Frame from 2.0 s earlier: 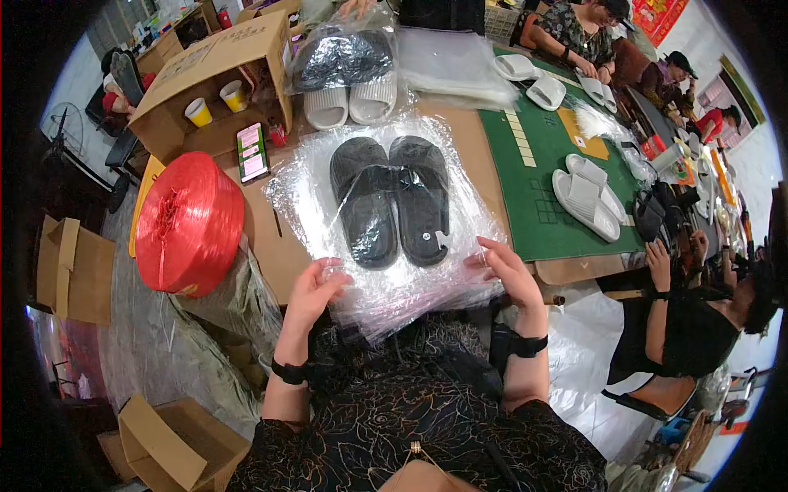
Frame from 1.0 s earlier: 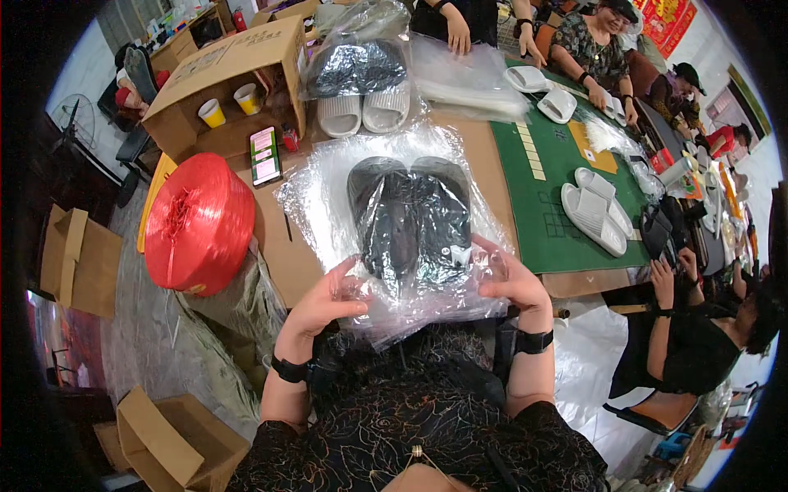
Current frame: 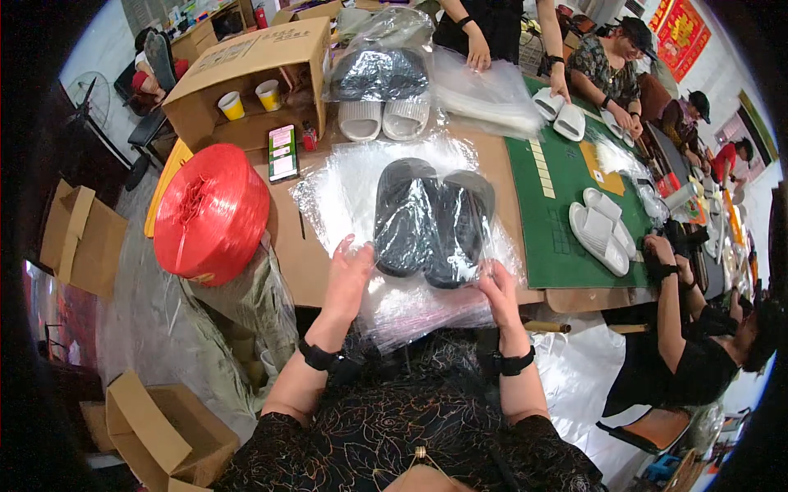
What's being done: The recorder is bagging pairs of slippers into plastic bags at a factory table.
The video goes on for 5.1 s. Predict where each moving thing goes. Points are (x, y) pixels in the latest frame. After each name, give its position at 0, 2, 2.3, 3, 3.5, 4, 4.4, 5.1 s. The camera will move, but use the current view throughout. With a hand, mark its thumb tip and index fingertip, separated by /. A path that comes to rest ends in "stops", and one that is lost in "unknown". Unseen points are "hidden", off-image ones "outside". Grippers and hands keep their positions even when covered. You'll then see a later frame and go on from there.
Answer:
pair of white slippers: (602, 231) (602, 231) (602, 231) (596, 232) (579, 216) (534, 223) (552, 216) (540, 294)
left hand: (372, 256)/(358, 237) (254, 336)/(247, 323) (210, 331)/(202, 322) (351, 299)/(347, 283) (411, 289)/(396, 247) (404, 300)/(394, 248) (403, 310)/(395, 256) (415, 311)/(419, 273)
right hand: (474, 281)/(478, 271) (424, 287)/(424, 276) (429, 283)/(428, 268) (597, 236)/(614, 232) (571, 218)/(595, 214) (531, 218)/(552, 222) (557, 215)/(563, 224) (545, 296)/(550, 284)

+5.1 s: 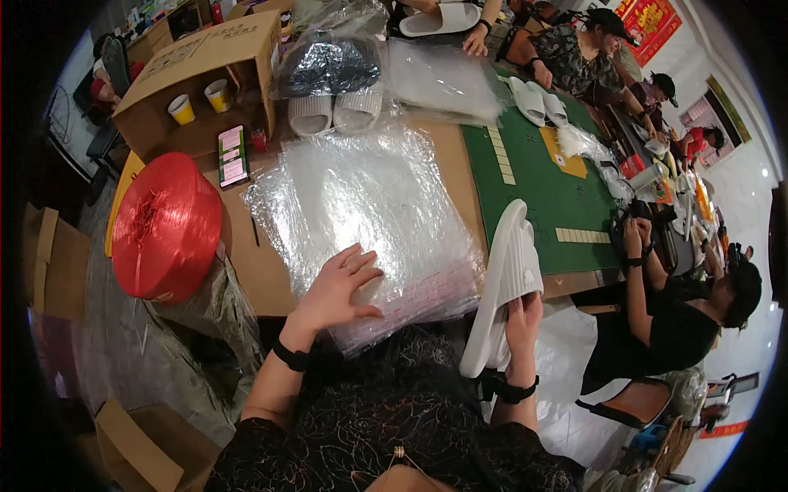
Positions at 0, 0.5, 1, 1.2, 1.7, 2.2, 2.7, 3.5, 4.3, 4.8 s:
pair of white slippers: (507, 285) (506, 289) (445, 297) (437, 302) (416, 277) (383, 228) (376, 206) (371, 207) (371, 206) (375, 211)
left hand: (378, 312)/(380, 272) (358, 259)/(367, 255) (369, 268)/(379, 249) (384, 281)/(395, 259) (384, 291)/(399, 269) (390, 316)/(415, 299) (351, 317)/(363, 291) (319, 272)/(312, 279) (309, 278)/(312, 272) (319, 288)/(326, 279)
right hand: (512, 287)/(517, 274) (502, 308)/(521, 283) (449, 318)/(458, 306) (440, 318)/(449, 310) (420, 290)/(430, 284) (383, 243)/(393, 239) (365, 254)/(382, 219) (428, 260)/(443, 248) (420, 260)/(424, 247) (451, 251)/(438, 244)

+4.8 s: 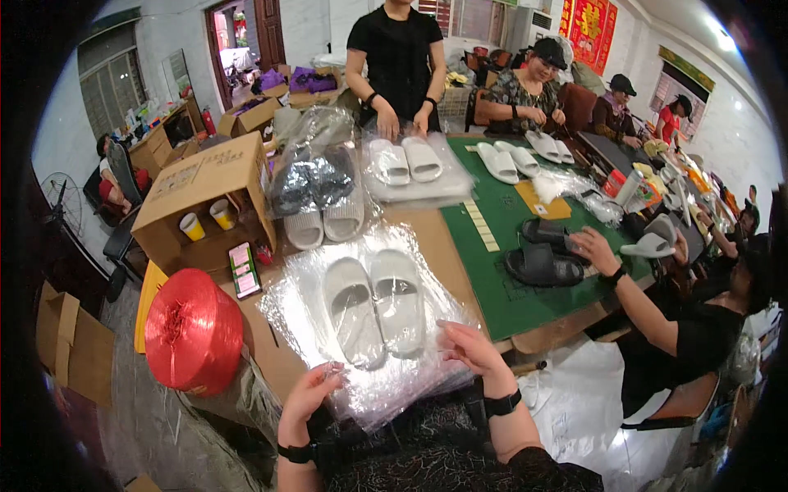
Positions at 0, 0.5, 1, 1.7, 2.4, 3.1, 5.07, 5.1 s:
pair of white slippers: (374, 306) (375, 312) (376, 313) (362, 299) (339, 304) (337, 307) hidden hidden
clear plastic bag: (376, 317) (378, 322) (376, 316) (362, 300) (339, 304) (339, 308) hidden hidden
left hand: (337, 378)/(343, 370) (321, 380)/(331, 376) (324, 370)/(334, 365) (331, 359)/(332, 348) (357, 373)/(356, 353) (335, 355)/(337, 347) (246, 428)/(245, 420) (244, 423)/(244, 416)
right hand: (447, 328)/(437, 324) (449, 346)/(437, 334) (460, 315)/(440, 308) (407, 353)/(421, 318) (385, 362)/(402, 328) (407, 339)/(408, 330) stops

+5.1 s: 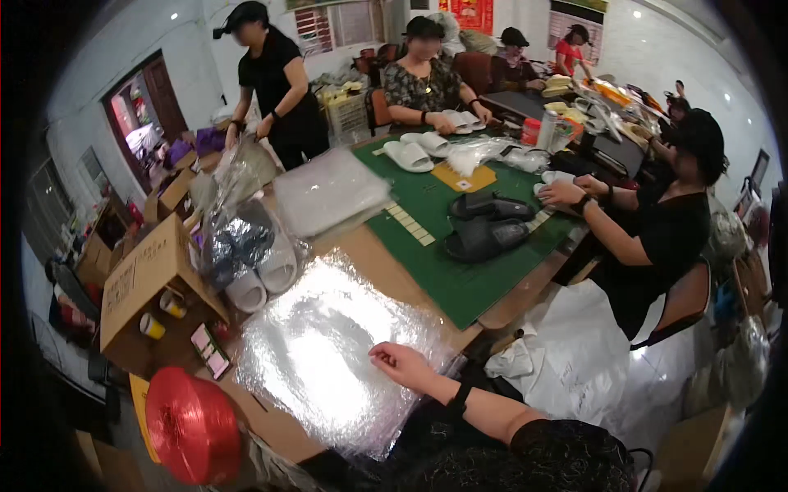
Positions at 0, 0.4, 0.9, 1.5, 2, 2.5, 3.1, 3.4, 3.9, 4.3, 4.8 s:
pair of black slippers: (490, 226) (490, 226) (490, 226) (490, 226) (494, 221) (424, 268) (416, 274) (439, 266) (440, 256) (449, 253) (353, 365)
left hand: (276, 489)/(273, 483) (274, 487)/(272, 482) (278, 486)/(279, 483) (322, 428)/(308, 406) (356, 402)/(339, 379) stops
right hand: (375, 361)/(373, 353) (374, 359)/(372, 351) (375, 358)/(373, 350) (380, 352)/(379, 345) (483, 228)/(498, 216) (416, 290)/(414, 267) (418, 286)/(426, 262) (438, 268)/(451, 254) (437, 251)/(453, 241) (443, 246)/(455, 241) (362, 354)/(375, 346)

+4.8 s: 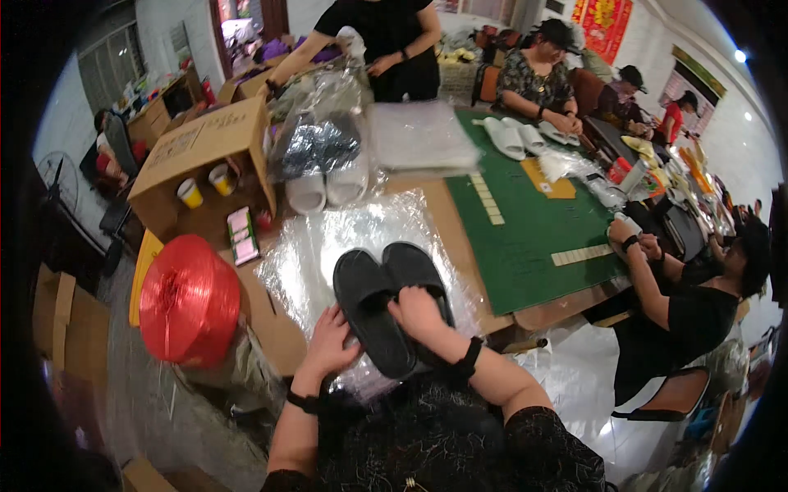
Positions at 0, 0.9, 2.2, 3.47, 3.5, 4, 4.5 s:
pair of black slippers: (392, 305) (519, 318) (463, 274) (463, 324) (463, 324) (441, 366) (432, 380)
clear plastic bag: (367, 271) (367, 271) (367, 271) (366, 276) (365, 277) (380, 275) (383, 285)
left hand: (364, 345)/(360, 318) (391, 351)/(381, 321) (385, 361)/(374, 327) (402, 367)/(396, 341) (401, 363)/(396, 339) (380, 315)/(385, 308) (381, 301)/(386, 292)
right hand: (392, 300)/(406, 298) (529, 316)/(530, 305) (462, 280)/(471, 276) (475, 339)/(485, 316) (475, 339)/(484, 315) (462, 373)/(455, 345) (457, 383)/(444, 356)

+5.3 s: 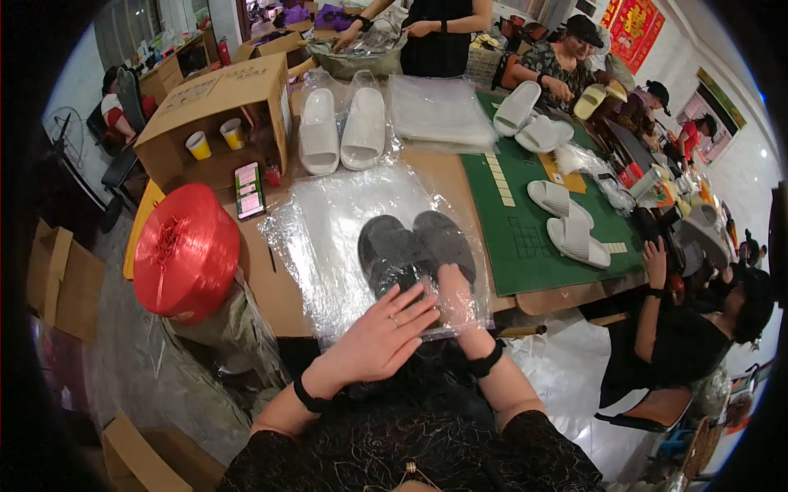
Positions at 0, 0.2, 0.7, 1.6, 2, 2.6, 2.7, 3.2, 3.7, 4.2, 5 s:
pair of black slippers: (416, 264) (390, 233) (392, 237) (381, 232) (390, 238) (383, 233) (378, 234) (376, 233) (372, 235) (369, 244) (382, 243)
left hand: (415, 339)/(436, 310) (398, 341)/(420, 314) (355, 320)/(352, 276) (331, 292)/(325, 265) (327, 290)/(337, 265) (313, 289)/(340, 273) (306, 289)/(332, 271) (326, 289)/(341, 270) (304, 317)/(307, 301) (302, 332)/(301, 318) (319, 264)/(324, 275)
right hand: (423, 279)/(437, 281) (389, 238)/(403, 241) (404, 304)/(414, 266) (386, 289)/(425, 253) (403, 301)/(413, 264) (380, 288)/(406, 264) (377, 292)/(401, 266) (403, 295)/(400, 274) (425, 334)/(422, 316) (433, 258)/(437, 258) (452, 259)/(449, 252)

